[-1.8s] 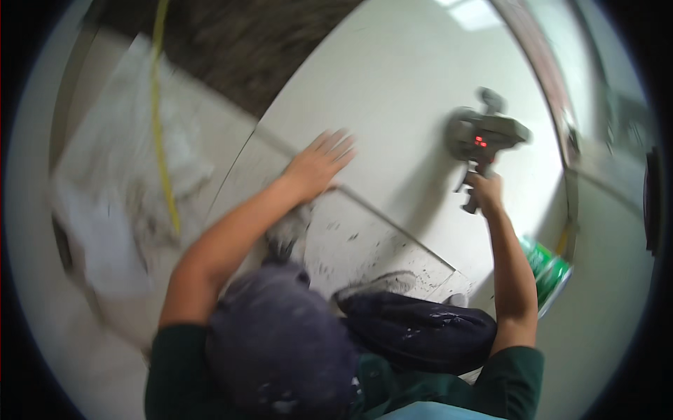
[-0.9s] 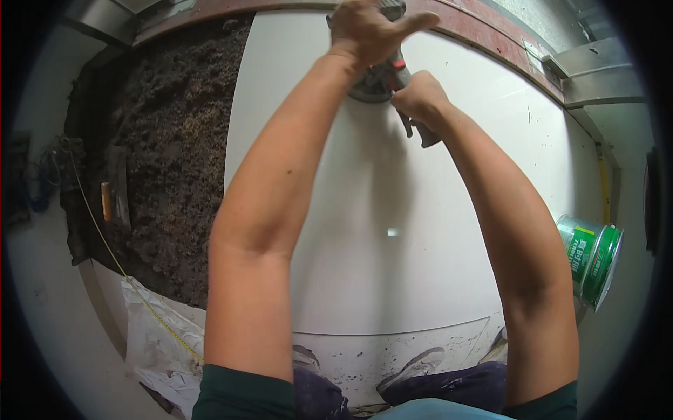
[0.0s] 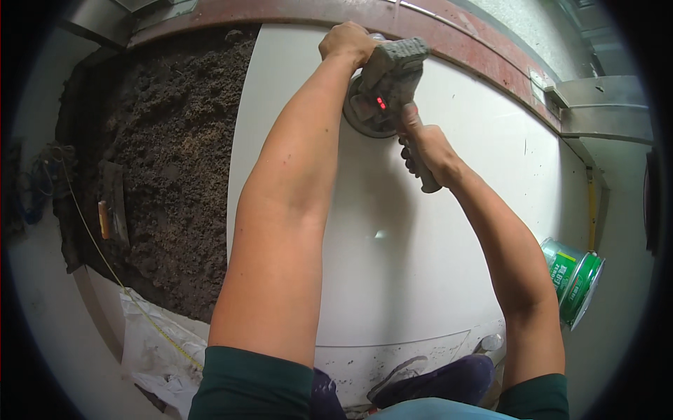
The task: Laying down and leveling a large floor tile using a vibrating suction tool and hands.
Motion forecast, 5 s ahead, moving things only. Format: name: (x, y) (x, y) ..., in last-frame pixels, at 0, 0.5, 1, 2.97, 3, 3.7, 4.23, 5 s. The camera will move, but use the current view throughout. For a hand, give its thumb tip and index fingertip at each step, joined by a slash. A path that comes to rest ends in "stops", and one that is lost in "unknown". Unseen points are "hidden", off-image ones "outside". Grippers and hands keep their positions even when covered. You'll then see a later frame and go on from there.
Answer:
grey vibrating tile suction tool: (387, 89) (387, 98) (384, 99) (403, 92) (385, 87) (373, 81) (378, 89) (463, 219)
left hand: (384, 45)/(359, 39) (392, 54)/(365, 53) (392, 54)/(365, 50) (391, 37)/(382, 40) (382, 37)/(371, 37) (358, 35)/(351, 30) (343, 38)/(331, 34) (370, 236)/(352, 220)
right hand: (400, 112)/(405, 146) (414, 107)/(402, 152) (411, 109)/(401, 154) (426, 102)/(419, 149) (416, 99)/(410, 147) (382, 120)/(401, 148) (412, 145)/(415, 139) (448, 207)/(449, 204)

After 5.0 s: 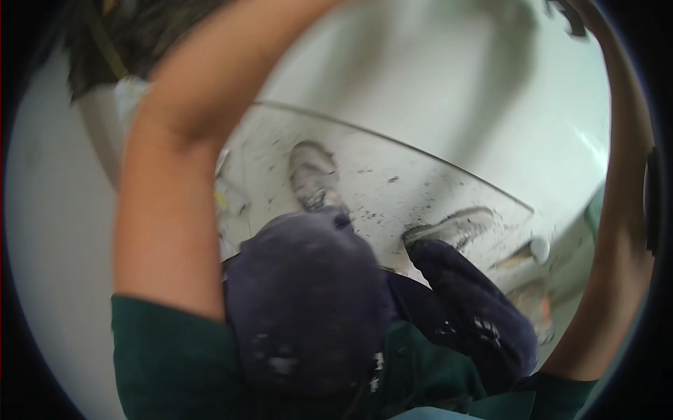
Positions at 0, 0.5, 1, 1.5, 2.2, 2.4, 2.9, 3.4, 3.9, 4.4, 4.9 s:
grey vibrating tile suction tool: (570, 13) hidden (547, 38) (533, 31) (572, 22) (579, 33) (588, 35) (590, 38) (591, 34) (569, 28) (543, 17)
left hand: outside (391, 131)/(397, 79) (300, 39)/(245, 20) unknown
right hand: outside (562, 12)/(559, 13) (557, 91)/(557, 93) (514, 79)/(507, 76) (549, 75)/(537, 52) (559, 63)/(543, 48) (590, 55)/(553, 42) (591, 59)/(555, 45) (589, 58)/(555, 48) (579, 56)/(546, 60) (560, 48)/(539, 71)

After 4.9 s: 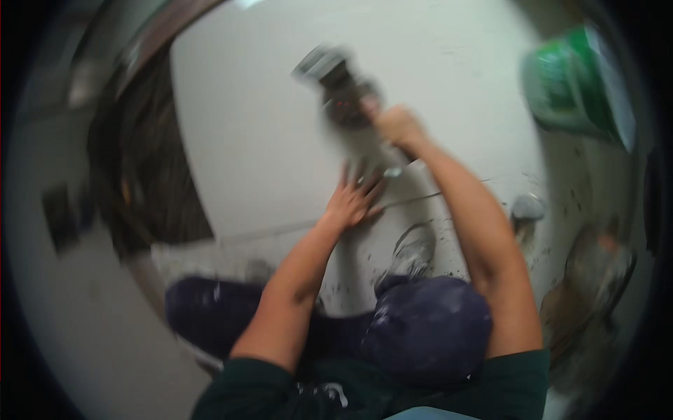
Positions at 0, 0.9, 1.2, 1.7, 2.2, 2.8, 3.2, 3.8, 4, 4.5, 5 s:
grey vibrating tile suction tool: (345, 92) (362, 86) (366, 86) (358, 89) (353, 84) (366, 87) (366, 92) (364, 91) (365, 91) (362, 91) (355, 92)
left hand: (383, 209)/(384, 178) (360, 215)/(341, 170) (360, 215)/(341, 171) (356, 217)/(338, 174) (353, 215)/(334, 173) (360, 218)/(343, 176) (359, 217)/(342, 175) unknown
right hand: (365, 101)/(388, 125) (385, 86)/(394, 121) (389, 86)/(396, 121) (381, 91)/(391, 125) (380, 92)/(391, 125) (391, 94)/(398, 127) (388, 95)/(395, 129) (389, 95)/(397, 129) (390, 96)/(398, 129) (388, 96)/(395, 130) (381, 99)/(395, 135)

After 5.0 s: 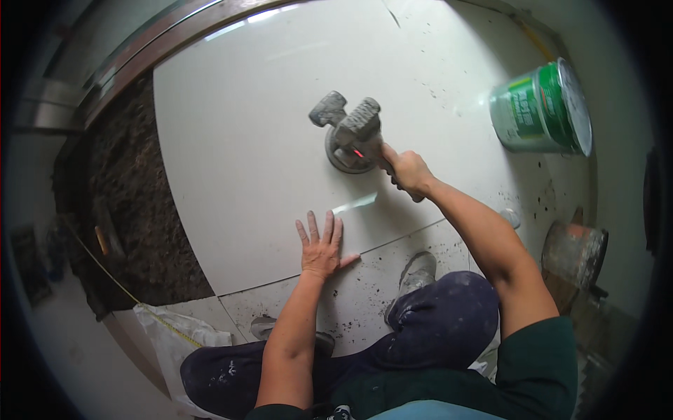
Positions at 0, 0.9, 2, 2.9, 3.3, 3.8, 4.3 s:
grey vibrating tile suction tool: (356, 138) (354, 136) (357, 124) (213, 127) (218, 135) (219, 140) (232, 124)
left hand: (358, 256)/(337, 219) (354, 254)/(335, 216) (365, 248)/(347, 210) (185, 112)/(181, 117) (196, 116)/(188, 123) (199, 122)/(192, 130) (205, 112)/(200, 118)
right hand: (384, 144)/(393, 176) (379, 144)/(394, 178) (377, 164)/(374, 162) (253, 144)/(260, 142) (238, 152)/(266, 150) (235, 144)/(264, 158) (245, 129)/(270, 146)

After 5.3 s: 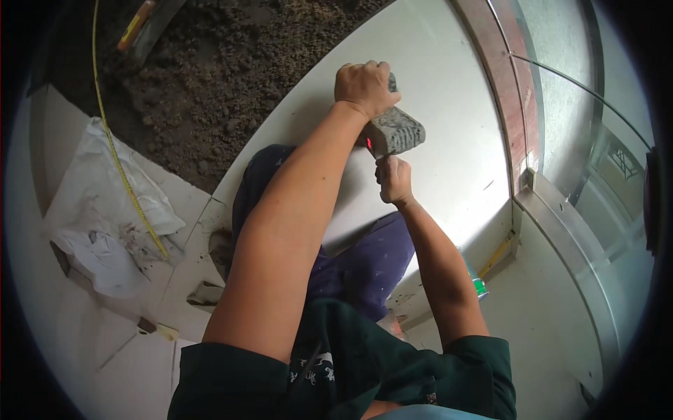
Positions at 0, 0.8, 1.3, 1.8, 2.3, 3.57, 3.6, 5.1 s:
grey vibrating tile suction tool: (388, 132) (368, 118) (444, 124) (461, 128) (458, 128) (464, 131) (464, 131) (467, 124)
left hand: (397, 92)/(382, 78) (382, 83)/(367, 70) (460, 97)/(449, 79) (477, 105)/(466, 90) (477, 107)/(466, 90) (481, 110)/(472, 91) (482, 110)/(472, 90) (490, 109)/(485, 90)
right hand: (388, 153)/(377, 170) (361, 159)/(368, 161) (431, 161)/(429, 163) (454, 156)/(441, 164) (462, 151)/(442, 162) (470, 155)/(448, 163) (470, 154)/(448, 163) (469, 147)/(444, 160)

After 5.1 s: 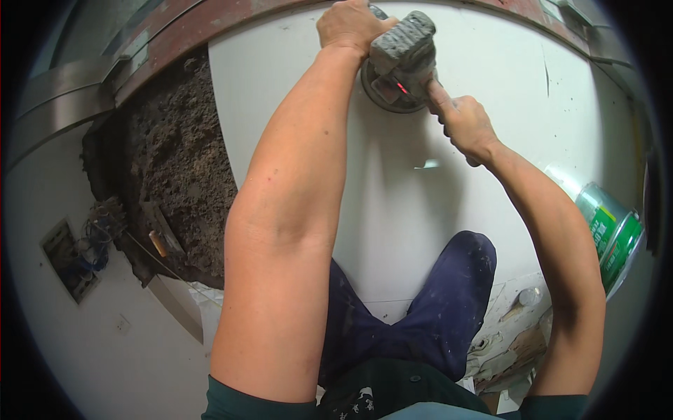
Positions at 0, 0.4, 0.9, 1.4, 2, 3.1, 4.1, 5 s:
grey vibrating tile suction tool: (402, 65) (401, 69) (323, 63) (312, 53) (310, 49) (419, 87) (497, 111) (502, 121)
left hand: (393, 18)/(367, 12) (392, 24)/(364, 19) (303, 28)/(281, 36) (294, 18)/(274, 24) (286, 15)/(270, 19) (405, 41)/(376, 37) (498, 68)/(477, 56) (502, 78)/(483, 66)
right hand: (429, 86)/(442, 123) (416, 111)/(445, 130) (365, 104)/(393, 100) (338, 61)/(380, 97) (328, 58)/(378, 91) (450, 137)/(457, 135) (506, 153)/(508, 161) (507, 159)/(507, 176)

